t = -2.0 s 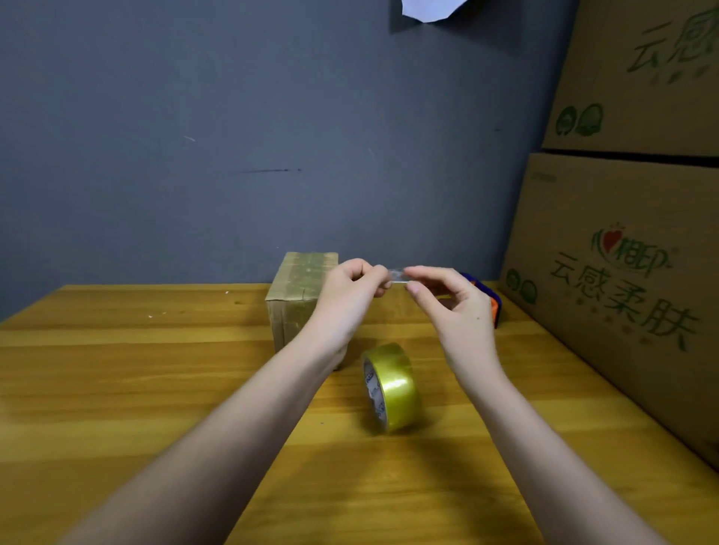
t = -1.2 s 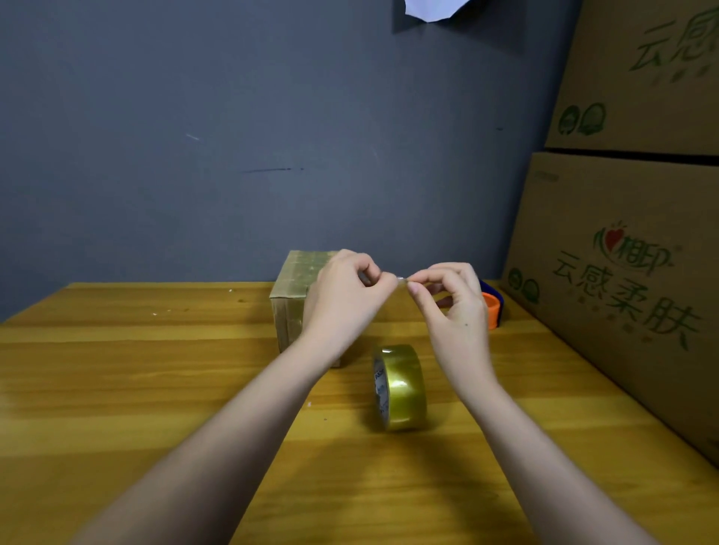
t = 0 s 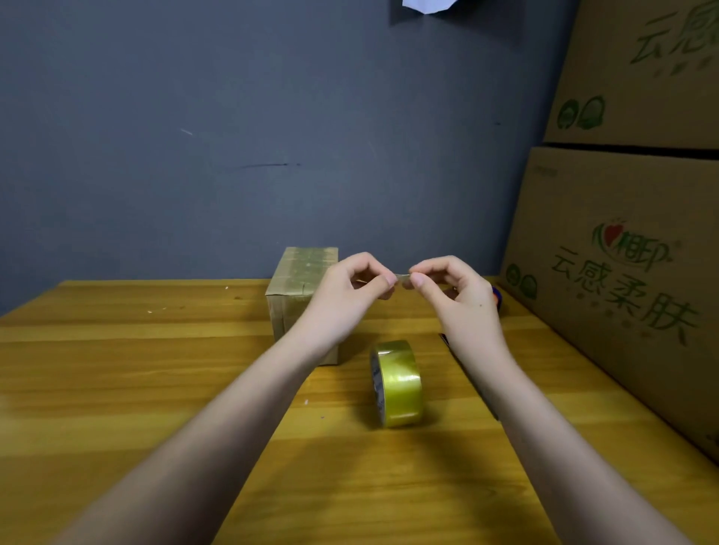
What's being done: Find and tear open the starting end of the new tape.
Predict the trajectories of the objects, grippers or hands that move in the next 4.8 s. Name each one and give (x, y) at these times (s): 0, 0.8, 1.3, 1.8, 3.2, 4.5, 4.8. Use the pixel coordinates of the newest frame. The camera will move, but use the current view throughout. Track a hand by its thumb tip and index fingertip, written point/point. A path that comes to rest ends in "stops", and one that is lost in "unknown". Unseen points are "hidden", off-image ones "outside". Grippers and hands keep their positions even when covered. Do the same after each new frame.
roll of yellowish clear tape: (397, 383) (399, 386) (399, 377) (385, 361) (380, 340) (399, 357) (408, 349)
left hand: (393, 275)/(397, 284) (382, 263)/(375, 291) (412, 350)/(414, 356) (394, 327)/(394, 353) (396, 340)/(391, 347) (432, 383)/(414, 342) (435, 374)/(422, 338)
right hand: (416, 274)/(411, 271) (416, 272)/(408, 270) (411, 271)/(410, 271) (424, 261)/(419, 262) (434, 294)/(417, 287) (402, 290)/(372, 311) (410, 282)/(382, 306)

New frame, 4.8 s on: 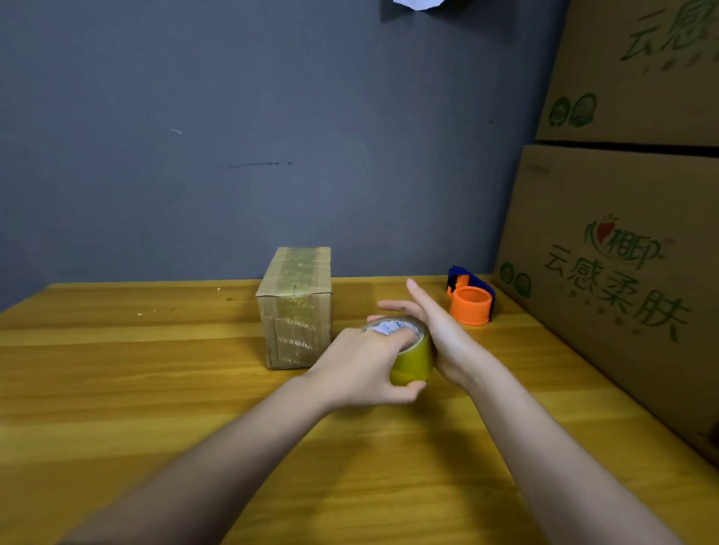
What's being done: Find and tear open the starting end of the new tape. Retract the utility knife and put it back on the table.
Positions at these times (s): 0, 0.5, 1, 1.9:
roll of yellowish clear tape: (400, 349) (411, 298) (424, 304) (421, 310)
left hand: (428, 375)/(415, 339) (415, 319)/(418, 300) (418, 318)/(425, 301) (461, 404)/(447, 365)
right hand: (402, 282)/(374, 306) (426, 300)/(434, 285) (444, 312)/(445, 297) (455, 363)/(479, 356)

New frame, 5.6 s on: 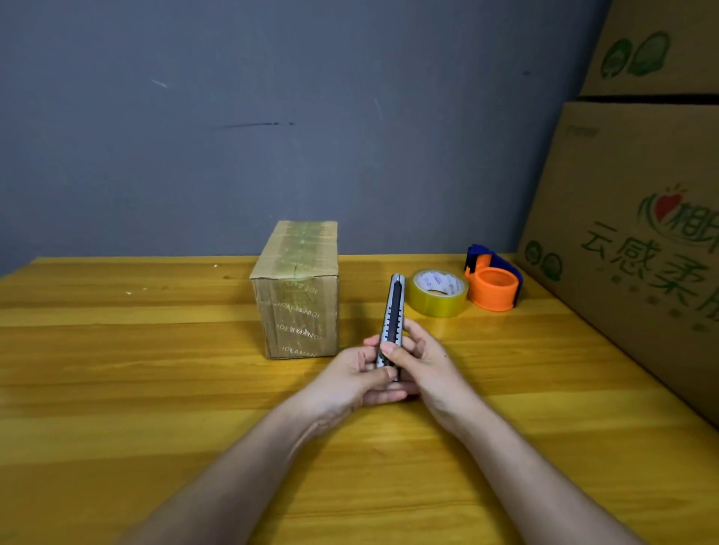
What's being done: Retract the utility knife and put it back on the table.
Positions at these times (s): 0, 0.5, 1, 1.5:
right hand: (379, 345)/(377, 325) (381, 334)/(389, 305) (381, 308)/(397, 300) (384, 307)/(395, 307)

